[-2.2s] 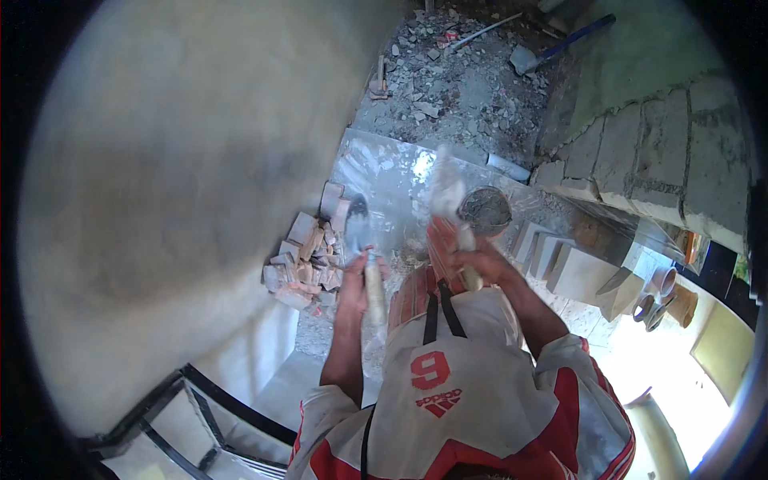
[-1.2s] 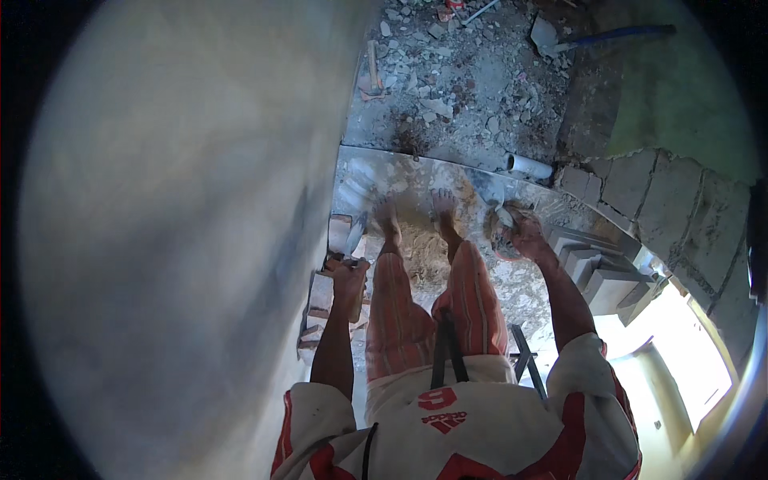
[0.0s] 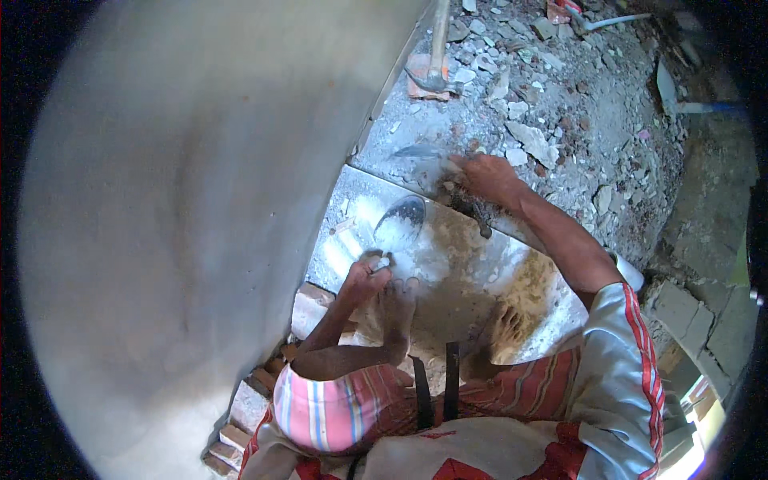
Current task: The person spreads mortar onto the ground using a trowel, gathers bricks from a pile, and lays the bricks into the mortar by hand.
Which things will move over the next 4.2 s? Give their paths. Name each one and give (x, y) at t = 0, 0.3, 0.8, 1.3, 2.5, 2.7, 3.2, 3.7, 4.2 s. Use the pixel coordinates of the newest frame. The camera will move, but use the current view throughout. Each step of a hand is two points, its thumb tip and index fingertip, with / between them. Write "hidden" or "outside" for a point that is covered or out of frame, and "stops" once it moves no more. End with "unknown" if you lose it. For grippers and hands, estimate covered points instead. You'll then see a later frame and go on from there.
large pointed trowel with pale handle: (432, 156) (444, 145) (423, 154) (411, 159) (436, 146) (430, 128) (459, 128) (488, 137) (446, 121)
left hand: (385, 267)/(391, 263) (386, 265)/(384, 262) (384, 268)/(379, 259) (382, 269)/(378, 262) (382, 268)/(378, 262) (382, 270)/(378, 264) stops
right hand: (460, 182)/(459, 164) (470, 172)/(470, 151) (455, 175)/(448, 149) (443, 183)/(436, 161) (465, 177)/(462, 149) (457, 157)/(460, 130) (482, 174)/(480, 145) (511, 178)/(511, 151) (470, 154)/(468, 131)

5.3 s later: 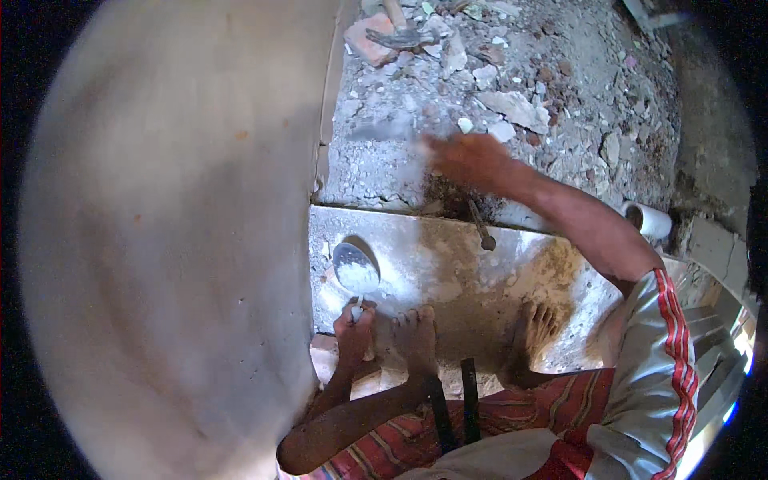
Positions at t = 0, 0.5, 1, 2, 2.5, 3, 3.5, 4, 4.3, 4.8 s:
large pointed trowel with pale handle: (396, 136) (399, 124) (417, 92) (453, 105) (482, 145) (487, 155) (477, 171) (646, 101) hidden (700, 358)
rounded trowel with wooden handle: (358, 274) (352, 280) (350, 279) (346, 280) (343, 278) (340, 280) (335, 282) (342, 270) (348, 280) (355, 281)
left hand: (371, 310)/(368, 303) (368, 315)/(363, 304) (363, 313)/(357, 307) (360, 312)/(356, 305) (358, 310)/(355, 303) (353, 312)/(351, 305) (346, 306)/(330, 292) (349, 292)/(317, 273) (342, 290)/(310, 272) (278, 175)/(273, 146)
right hand: (438, 163)/(425, 134) (439, 148)/(432, 126) (452, 126)/(447, 98) (489, 155)/(482, 126) (513, 180)/(506, 156) (516, 192)/(509, 165) (520, 191)/(514, 164) (654, 177)/(647, 136) (735, 306)/(740, 272) (671, 402)/(685, 388)

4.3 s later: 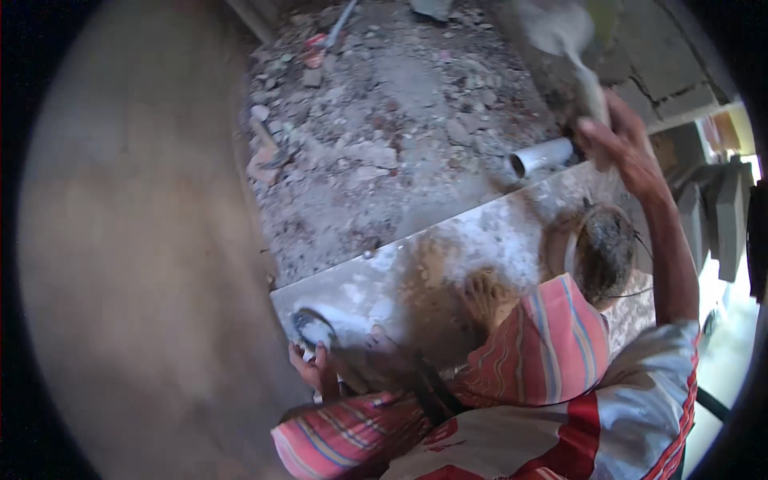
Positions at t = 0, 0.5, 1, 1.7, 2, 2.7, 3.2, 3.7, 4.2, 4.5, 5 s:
large pointed trowel with pale handle: (571, 50) (649, 200) (666, 220) (645, 183) (661, 282) (604, 280) (623, 267) (607, 280) (605, 281) (603, 266) (619, 266)
left hand: (317, 345)/(291, 341) (230, 268)/(223, 255) (275, 233)/(272, 219) (255, 118)/(253, 113) (270, 159)/(270, 159) (229, 176)/(231, 179) (243, 164)/(245, 164) (254, 171)/(254, 167) (257, 167)/(258, 163) (252, 171)/(253, 167) (224, 152)/(224, 148)
right hand: (583, 122)/(578, 97) (653, 259)/(664, 237) (651, 263)/(649, 271) (635, 234)/(645, 223) (656, 323)/(666, 319) (604, 316)/(604, 309) (631, 310)/(645, 304) (612, 327)/(621, 320) (609, 327)/(613, 324) (599, 302)/(600, 298) (619, 303)/(619, 304)

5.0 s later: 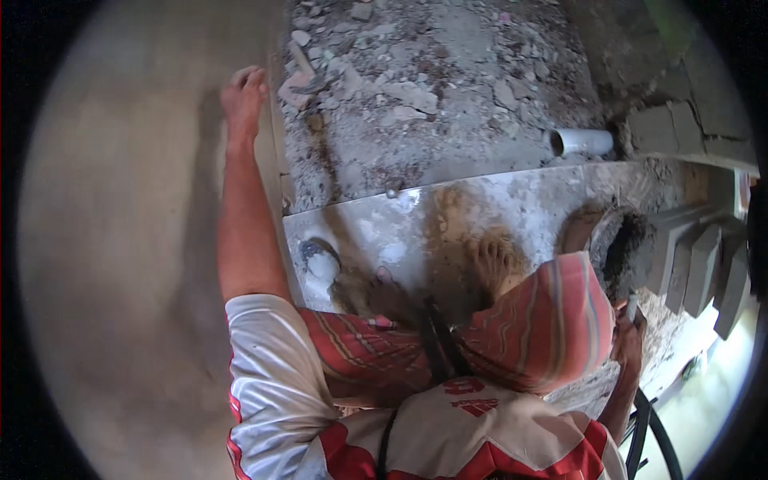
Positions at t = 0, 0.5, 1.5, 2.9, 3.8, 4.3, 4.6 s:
large pointed trowel with pale handle: (631, 276) (649, 278) (434, 139) (331, 185) (370, 172) (379, 173) (349, 179)
left hand: (262, 72)/(262, 69) (213, 16)/(215, 11) (434, 372)/(442, 335) (419, 395)/(421, 349) (411, 391)/(417, 356) (409, 393)/(415, 356) (405, 386)/(404, 346)
right hand: (622, 312)/(621, 313) (635, 320)/(636, 317) (477, 168)/(481, 158) (344, 187)/(361, 174) (389, 179)/(395, 164) (396, 179)/(412, 165) (370, 177)/(376, 164)

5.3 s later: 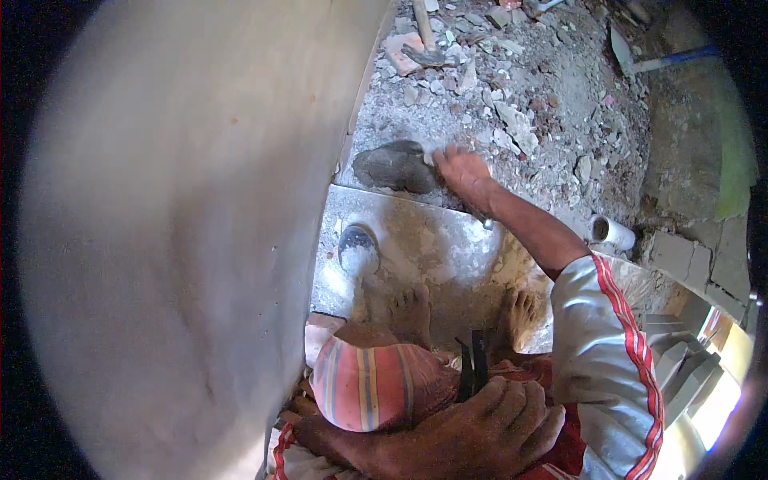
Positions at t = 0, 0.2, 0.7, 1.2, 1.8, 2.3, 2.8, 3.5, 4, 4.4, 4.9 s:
large pointed trowel with pale handle: (414, 152) (436, 162) (458, 167) (639, 228) (622, 344) (619, 356) (602, 359) (604, 354) (628, 359) (633, 297) (520, 189)
left hand: (531, 437)/(562, 407) (527, 434)/(558, 405) (535, 440)/(558, 415) (506, 424)/(534, 404) (514, 398)/(542, 376) (516, 381)/(540, 356) (515, 380)/(539, 354) (522, 372)/(538, 343) (509, 382)/(546, 352) (520, 409)/(553, 374) (497, 413)/(518, 377)
right hand: (449, 168)/(446, 158) (473, 179)/(471, 168) (498, 190)/(494, 177) (636, 292)/(648, 273) (622, 374)/(626, 366) (604, 387)/(605, 392) (595, 390)/(600, 393) (597, 374)/(591, 376) (615, 382)/(612, 380) (629, 337)/(631, 332) (551, 228)/(550, 217)

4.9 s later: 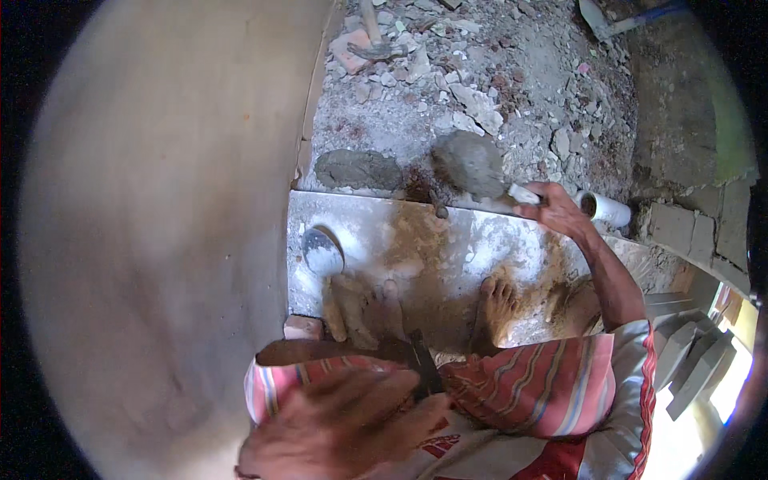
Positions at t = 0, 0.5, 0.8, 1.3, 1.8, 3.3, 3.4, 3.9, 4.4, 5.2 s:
large pointed trowel with pale handle: (486, 175) (439, 171) (428, 181) (436, 178) (454, 162) (355, 145) (362, 150) (348, 155) (426, 166) (456, 156)
left hand: (417, 415)/(435, 378) (421, 291)/(423, 277) (421, 306)/(425, 292) (431, 299)/(430, 282) (414, 314)/(412, 290) (374, 339)/(369, 320) (373, 337)/(368, 319) (373, 335)/(370, 318) (372, 339)/(371, 318) (401, 322)/(396, 299)
right hand: (523, 213)/(523, 201) (471, 201)/(472, 183) (467, 203)/(457, 179) (482, 198)/(474, 177) (493, 141)/(483, 133) (384, 116)/(380, 115) (388, 126)/(384, 124) (374, 142)/(371, 138) (460, 158)/(453, 153) (494, 151)/(492, 146)

